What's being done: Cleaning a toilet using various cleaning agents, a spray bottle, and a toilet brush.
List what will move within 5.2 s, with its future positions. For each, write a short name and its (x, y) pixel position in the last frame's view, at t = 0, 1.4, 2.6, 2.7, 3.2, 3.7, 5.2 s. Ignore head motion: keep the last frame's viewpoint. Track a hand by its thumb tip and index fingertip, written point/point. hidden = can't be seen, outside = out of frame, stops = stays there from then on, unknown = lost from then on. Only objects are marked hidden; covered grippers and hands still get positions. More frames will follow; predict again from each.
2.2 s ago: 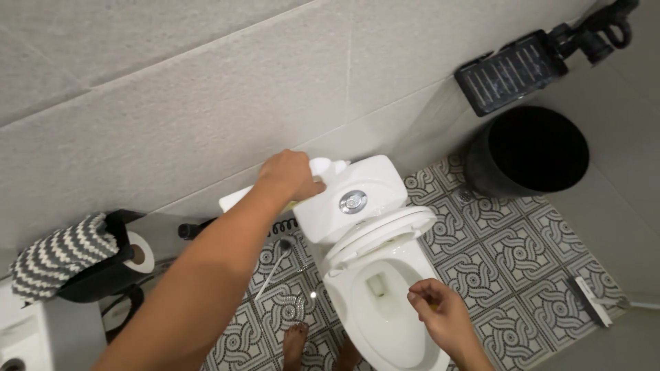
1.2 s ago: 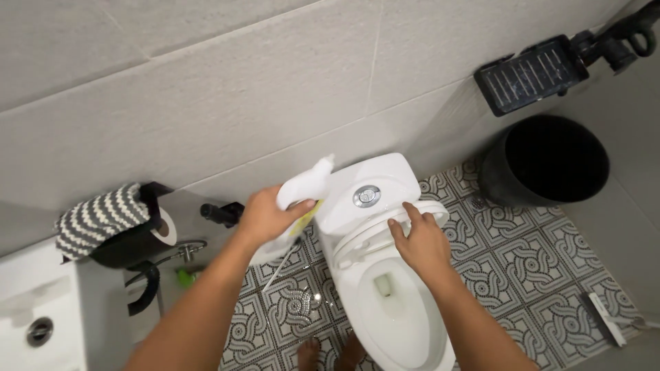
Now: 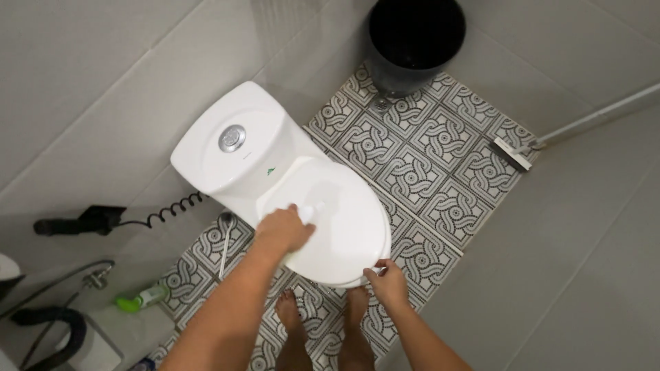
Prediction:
white cleaner bottle with yellow label: (297, 225) (262, 194) (282, 271) (292, 260) (343, 242) (333, 294) (271, 217)
yellow bottle cap: hidden (378, 288) (335, 193) (388, 246) hidden hidden hidden
white toilet lid: (328, 222) (331, 215) (271, 161) stops
left hand: (313, 226)/(291, 212) (275, 194)/(259, 191) (292, 253)/(275, 254) (303, 240)/(285, 242) (355, 230)/(339, 231) (342, 287)/(333, 286) (245, 179)/(252, 191)
right hand: (365, 272)/(375, 267) (365, 256)/(375, 253) (321, 178)/(313, 167) (376, 225)/(371, 218) (363, 289)/(366, 280) (359, 274)/(361, 271) unknown

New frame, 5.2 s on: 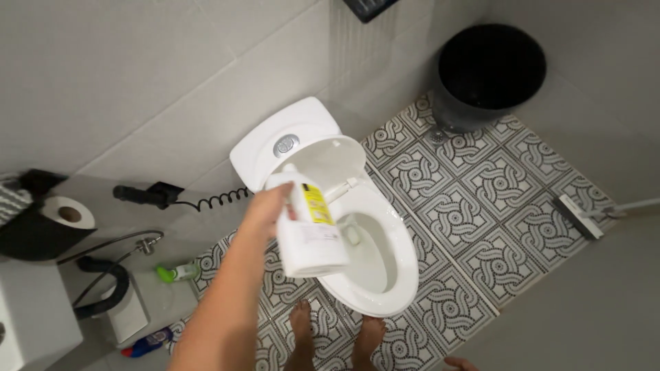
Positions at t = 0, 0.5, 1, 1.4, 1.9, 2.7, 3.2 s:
white cleaner bottle with yellow label: (306, 225) (344, 208) (299, 262) (291, 278) (276, 289) (285, 269) (292, 294)
yellow bottle cap: hidden hidden hidden (428, 333) (455, 346) (355, 201) outside
white toilet seat: (363, 253) (363, 253) (363, 253) (371, 249) (389, 258) (315, 170) (313, 171)
left hand: (292, 185)/(295, 197) (337, 166)/(339, 175) (292, 238)/(293, 245) (294, 287)/(287, 281) (277, 301)/(273, 294) (296, 263)/(283, 252) (305, 293)/(293, 283)

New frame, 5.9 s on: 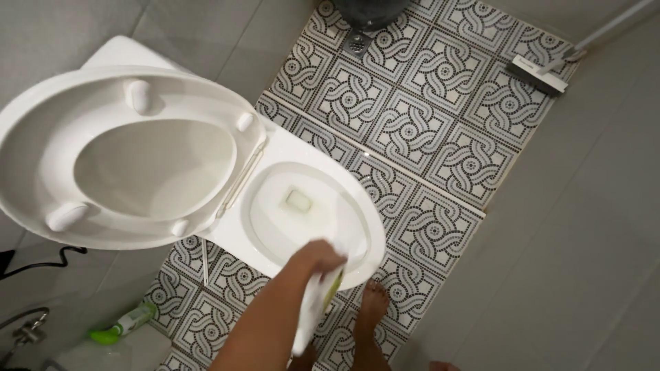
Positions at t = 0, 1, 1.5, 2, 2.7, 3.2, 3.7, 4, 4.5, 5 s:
white cleaner bottle with yellow label: (320, 294) (295, 309) (243, 280) (185, 347) (242, 278) (261, 221) (270, 268) (279, 230) (295, 288) (317, 295)
yellow bottle cap: hidden hidden hidden hidden (269, 286) (284, 229) (292, 281) (300, 244) (317, 302) (345, 308)
left hand: (344, 254)/(327, 266) (316, 262)/(301, 273) (245, 295)/(232, 281) (195, 355)/(186, 339) (239, 266)/(238, 250) (251, 210)/(250, 206) (266, 263)/(263, 247) (274, 228)/(268, 215) (294, 283)/(288, 265) (315, 286)/(314, 272)

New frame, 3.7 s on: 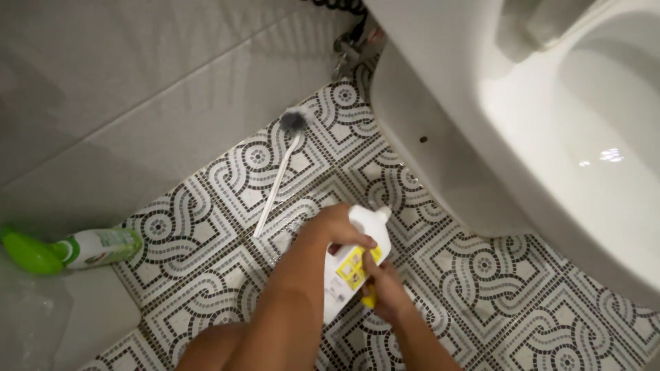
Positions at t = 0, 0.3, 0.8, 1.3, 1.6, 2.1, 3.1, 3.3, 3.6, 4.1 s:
white cleaner bottle with yellow label: (351, 263) (411, 204) (381, 314) (444, 341) (437, 358) outside hidden hidden hidden outside
yellow bottle cap: (368, 300) (429, 242) (403, 356) outside outside outside hidden hidden hidden hidden
left hand: (376, 245)/(359, 223) (432, 189)/(408, 173) (407, 301)/(389, 269) (482, 320)/(463, 294) (475, 357)/(450, 307) outside unknown
right hand: (370, 251)/(360, 261) (429, 192)/(414, 204) (401, 306)/(390, 308) (468, 324)/(458, 333) (460, 354)/(450, 359) outside unknown

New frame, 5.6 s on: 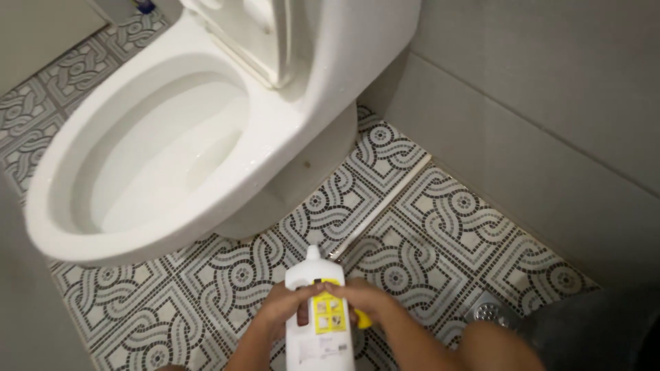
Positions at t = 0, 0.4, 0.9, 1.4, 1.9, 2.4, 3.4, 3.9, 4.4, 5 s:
white cleaner bottle with yellow label: (318, 317) (320, 248) (287, 325) (259, 308) (355, 302) hidden hidden outside outside outside
yellow bottle cap: (362, 319) (367, 240) (335, 322) (314, 298) outside hidden (403, 324) (139, 229) outside outside
left hand: (321, 287)/(317, 290) (312, 218)/(309, 224) (278, 298)/(279, 300) (245, 276)/(244, 272) unknown
right hand: (325, 284)/(331, 301) (318, 216)/(331, 224) (291, 295)/(298, 306) (268, 272)/(275, 276) (416, 340)/(404, 336) unknown

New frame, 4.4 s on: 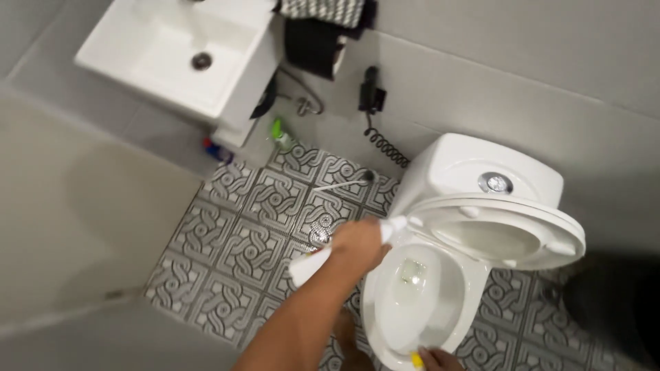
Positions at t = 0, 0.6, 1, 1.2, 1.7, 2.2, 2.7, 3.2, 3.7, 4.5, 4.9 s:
white cleaner bottle with yellow label: (345, 250) (368, 189) (340, 210) (318, 218) (308, 214) (306, 212) (303, 218) (308, 214) (320, 189) (318, 194) (313, 188)
yellow bottle cap: (417, 360) (385, 337) (381, 257) (359, 234) (365, 233) (357, 238) (357, 245) (359, 240) (388, 232) (387, 236) (399, 239)
left hand: (390, 251)/(372, 237) (392, 191)/(376, 182) (341, 222)/(339, 209) (320, 232)/(324, 219) (310, 230)/(315, 217) (313, 234)/(323, 219) (310, 238)/(321, 225) (308, 235)/(317, 225) (327, 216)/(337, 202) (315, 219)/(326, 204) (324, 226)/(328, 201)
right hand: (414, 346)/(414, 351) (392, 334)/(391, 337) (374, 263)/(392, 257) (355, 244)/(369, 230) (362, 247)/(371, 229) (361, 239)/(366, 246) (357, 260)/(362, 245) (358, 262)/(357, 243) (387, 246)/(394, 221) (377, 255)/(390, 223) (392, 244)/(407, 231)

